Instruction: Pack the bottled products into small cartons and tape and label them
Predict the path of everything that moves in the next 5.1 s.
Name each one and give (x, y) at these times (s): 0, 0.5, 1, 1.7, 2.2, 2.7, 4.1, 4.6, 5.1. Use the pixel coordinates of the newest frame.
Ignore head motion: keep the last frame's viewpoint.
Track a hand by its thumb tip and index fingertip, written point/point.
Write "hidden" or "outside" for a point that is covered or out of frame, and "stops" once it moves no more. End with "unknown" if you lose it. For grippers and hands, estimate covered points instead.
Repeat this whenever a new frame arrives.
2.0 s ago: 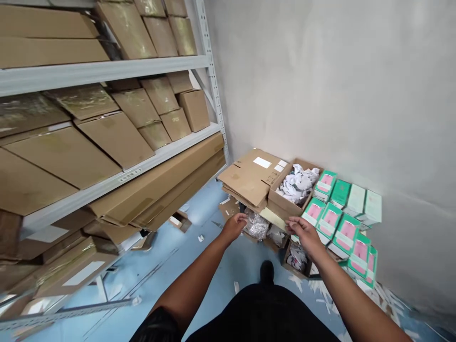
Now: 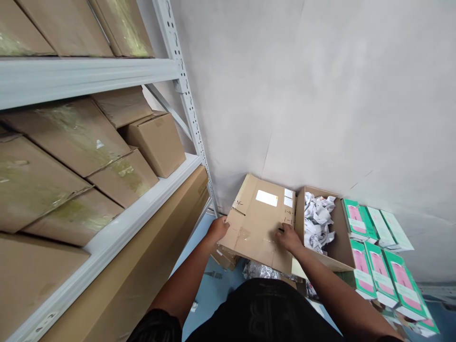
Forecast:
brown cardboard carton with white labels: (260, 220) (262, 216) (265, 215) (405, 262) outside outside hidden hidden hidden
left hand: (229, 223)/(231, 221) (226, 223)/(226, 220) (222, 226)/(223, 222) (349, 305)/(335, 270) outside outside unknown
right hand: (277, 233)/(280, 223) (285, 227)/(289, 216) (304, 219)/(305, 217) outside outside unknown

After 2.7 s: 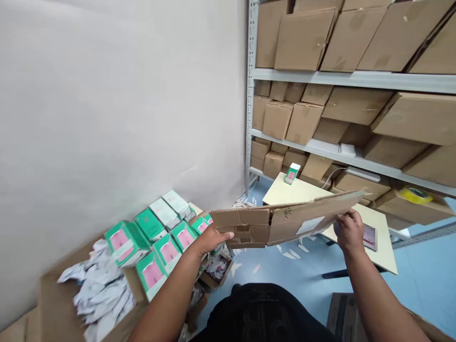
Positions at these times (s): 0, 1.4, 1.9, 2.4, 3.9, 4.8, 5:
brown cardboard carton with white labels: (281, 222) (312, 181) (313, 180) (322, 174) (324, 173) (319, 175) (319, 176)
right hand: (338, 216)/(342, 211) (346, 194)/(346, 190) (354, 185)/(343, 185) (357, 184)/(349, 183) (338, 189)/(337, 186) (333, 192)/(332, 185) (333, 187)/(335, 185)

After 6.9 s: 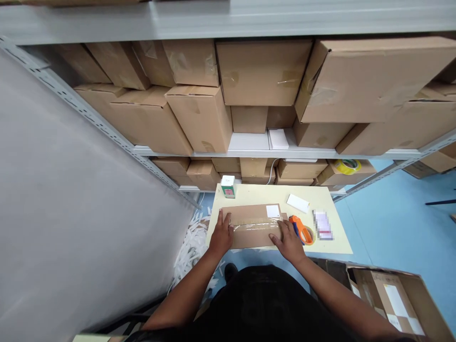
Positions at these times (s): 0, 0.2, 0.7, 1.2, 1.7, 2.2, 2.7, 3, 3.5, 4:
orange and blue tape dispenser: (301, 230) (299, 228) (300, 227) (276, 216) (254, 219) (252, 220) (248, 221) (245, 222) (241, 226) (256, 224)
left hand: (231, 225)/(230, 213) (232, 224)/(233, 212) (235, 224)/(237, 212) (237, 223)/(242, 214) (235, 205)/(242, 212) (242, 216)/(241, 215) (238, 215)/(238, 220) (236, 215)/(236, 221) (231, 217)/(231, 224) (219, 215)/(218, 220)
right hand: (275, 233)/(279, 221) (294, 233)/(296, 231) (297, 232)/(300, 235) (283, 210)/(286, 220) (256, 214)/(265, 220) (254, 215)/(264, 221) (249, 216)/(261, 221) (246, 216)/(258, 221) (244, 218)/(256, 224) (255, 216)/(266, 221)

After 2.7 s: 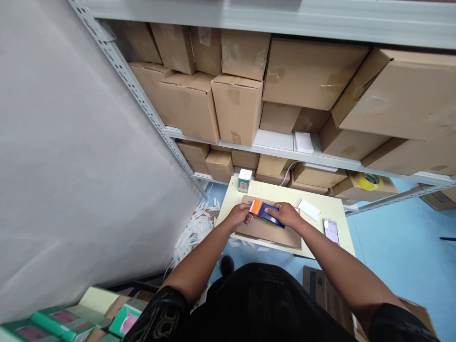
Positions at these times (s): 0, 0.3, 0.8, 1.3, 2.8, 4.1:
orange and blue tape dispenser: (266, 213) (264, 213) (261, 216) (276, 217) (273, 217) (322, 255)
left hand: (253, 208)/(252, 212) (251, 206)/(250, 212) (247, 208)/(245, 214) (235, 204)/(233, 208) (252, 227)/(252, 205) (250, 225)/(251, 204)
right hand: (265, 209)/(275, 217) (262, 209)/(272, 217) (260, 210)/(269, 218) (272, 210)/(280, 218) (267, 213)/(277, 218) (309, 239)/(315, 249)

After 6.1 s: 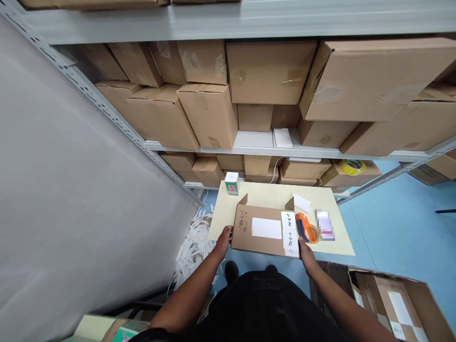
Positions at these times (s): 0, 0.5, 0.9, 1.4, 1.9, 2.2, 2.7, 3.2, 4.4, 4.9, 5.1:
brown cardboard carton with white labels: (265, 230) (266, 231) (271, 221) (272, 222) (272, 223) (271, 231) (271, 225) (268, 225) (270, 233) (261, 258) (234, 302)
left hand: (229, 225)/(236, 230) (244, 208)/(242, 208) (237, 220)/(238, 217) (229, 226)/(225, 213) (239, 219)/(245, 220) (246, 248)/(246, 228) (247, 242)/(247, 224) (248, 214)/(252, 196) (244, 243)/(240, 225) (225, 288)/(207, 260) outside/(156, 318)
right hand: (298, 236)/(291, 243) (295, 210)/(291, 217) (304, 230)/(305, 227) (315, 230)/(315, 232) (306, 230)/(304, 229) (297, 243)/(299, 225) (296, 234)/(303, 223) (298, 238)/(301, 221) (297, 251)/(302, 249) (298, 265)/(305, 258) (283, 300)/(290, 284)

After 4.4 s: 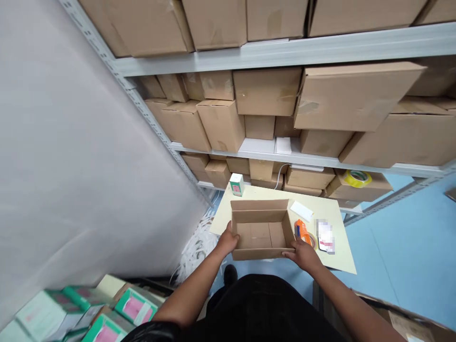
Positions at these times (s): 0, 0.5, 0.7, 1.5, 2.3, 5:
brown cardboard carton with white labels: (261, 231) (246, 246) (215, 276) outside hidden hidden
left hand: (237, 235)/(235, 219) (211, 265)/(200, 239) (169, 298)/(154, 273) unknown
right hand: (285, 252)/(292, 252) (280, 260)/(289, 256) (258, 284)/(269, 275) outside outside outside

